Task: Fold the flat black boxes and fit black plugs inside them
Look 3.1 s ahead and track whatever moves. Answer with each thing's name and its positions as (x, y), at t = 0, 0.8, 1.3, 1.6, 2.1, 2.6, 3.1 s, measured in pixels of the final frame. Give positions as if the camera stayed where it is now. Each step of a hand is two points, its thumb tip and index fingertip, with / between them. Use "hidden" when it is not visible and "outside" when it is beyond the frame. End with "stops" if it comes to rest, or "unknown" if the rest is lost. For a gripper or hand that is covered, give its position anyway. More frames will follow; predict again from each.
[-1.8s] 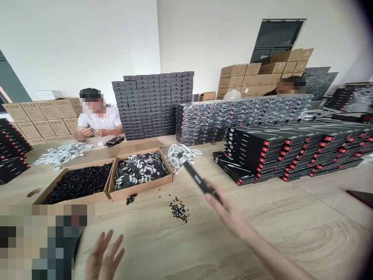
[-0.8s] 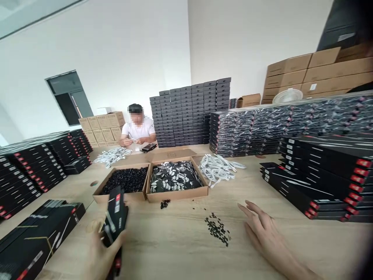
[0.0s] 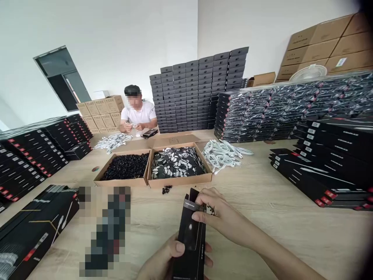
black cable box: (191, 237) (179, 230) (187, 257) (179, 224) (202, 265) (195, 263) (193, 262)
left hand: (183, 246)/(203, 239) (177, 214)/(182, 215) (169, 210)/(179, 217) (164, 210)/(169, 215) (192, 232)/(199, 257) (189, 229)/(194, 225) (189, 226)/(192, 227)
right hand: (192, 214)/(199, 216) (188, 228)/(203, 239) (184, 212)/(187, 229) (185, 217)/(189, 233) (196, 208)/(194, 202) (194, 216)/(191, 207) (195, 214)/(196, 219)

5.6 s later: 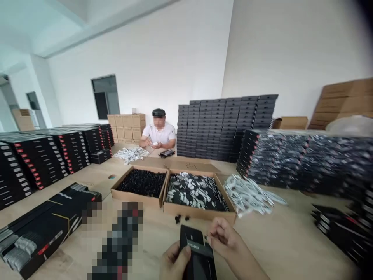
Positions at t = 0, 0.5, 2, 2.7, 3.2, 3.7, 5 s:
black cable box: (197, 257) outside (206, 272) outside outside outside outside
small black plug: (206, 236) (203, 250) hidden hidden hidden hidden hidden
left hand: (190, 247)/(195, 245) (203, 260)/(205, 248) unknown
right hand: (207, 236)/(214, 233) (206, 250)/(209, 240) (205, 253)/(203, 255) (205, 255)/(204, 256) (224, 244)/(211, 246) outside/(214, 279) (220, 244)/(208, 250)

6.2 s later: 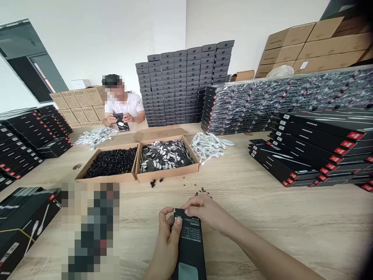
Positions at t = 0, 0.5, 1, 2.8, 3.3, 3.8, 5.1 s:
black cable box: (189, 247) (183, 244) (188, 247) (281, 154) (281, 154) (278, 152) (278, 152)
left hand: (178, 214)/(175, 210) (171, 209)/(171, 202) (175, 213)/(175, 204) unknown
right hand: (186, 211)/(181, 213) (182, 209)/(181, 207) (183, 206)/(198, 216) (312, 158)/(330, 153) (289, 167)/(283, 155) (220, 194)/(213, 181) (178, 209)/(192, 221)

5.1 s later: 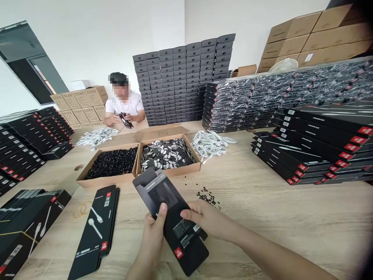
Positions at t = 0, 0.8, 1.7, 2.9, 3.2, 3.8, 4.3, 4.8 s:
black cable box: (171, 220) (200, 248) (186, 235) (194, 245) (193, 247) (188, 246) (186, 217) (188, 244)
left hand: (170, 203)/(175, 204) (188, 224)/(197, 227) (174, 210)/(173, 206) (186, 218)/(181, 210) (183, 218)/(180, 211) (173, 209)/(175, 208) (152, 203)/(165, 201) (186, 256)/(205, 247)
right hand: (179, 210)/(193, 222) (195, 207)/(195, 208) (187, 196)/(183, 196) (188, 211)/(181, 213) (188, 211)/(177, 215) (184, 212)/(187, 213) (208, 216)/(197, 203) (196, 204)/(187, 197)

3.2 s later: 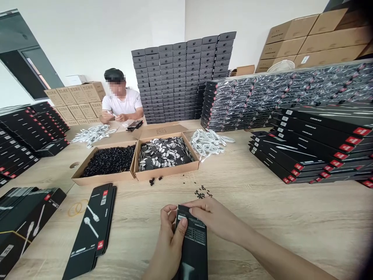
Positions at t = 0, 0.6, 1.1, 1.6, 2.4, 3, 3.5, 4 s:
black cable box: (192, 245) (185, 245) (187, 219) (194, 247) (189, 240) (179, 245) (158, 227) (173, 229)
small black plug: (160, 178) (160, 178) (160, 178) (160, 178) (160, 178) (160, 178) (177, 174) (179, 191)
left hand: (182, 216)/(179, 209) (172, 207)/(173, 206) (151, 201)/(164, 199) (185, 254)/(204, 245) (182, 228)/(194, 225) (176, 222)/(201, 237) (160, 203)/(183, 209) (167, 216)/(173, 195)
right hand: (187, 209)/(176, 213) (184, 211)/(186, 211) (207, 214)/(197, 201) (196, 202)/(186, 195) (189, 203)/(189, 204) (174, 182)/(170, 185) (174, 174)/(177, 177) (178, 188)/(185, 180)

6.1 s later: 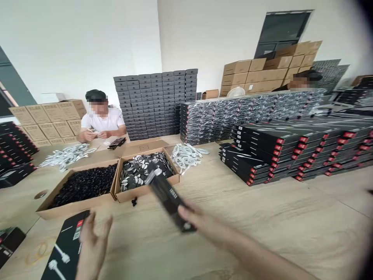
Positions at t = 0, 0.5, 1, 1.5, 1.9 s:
black cable box: (170, 201) (238, 153) (233, 153) stops
black cable box: (65, 249) (81, 245) (114, 237) (148, 235) (144, 233)
right hand: (179, 205)/(172, 198) (241, 160)/(242, 151) (188, 179)/(186, 168) (160, 202)/(167, 207) (157, 197)/(160, 183)

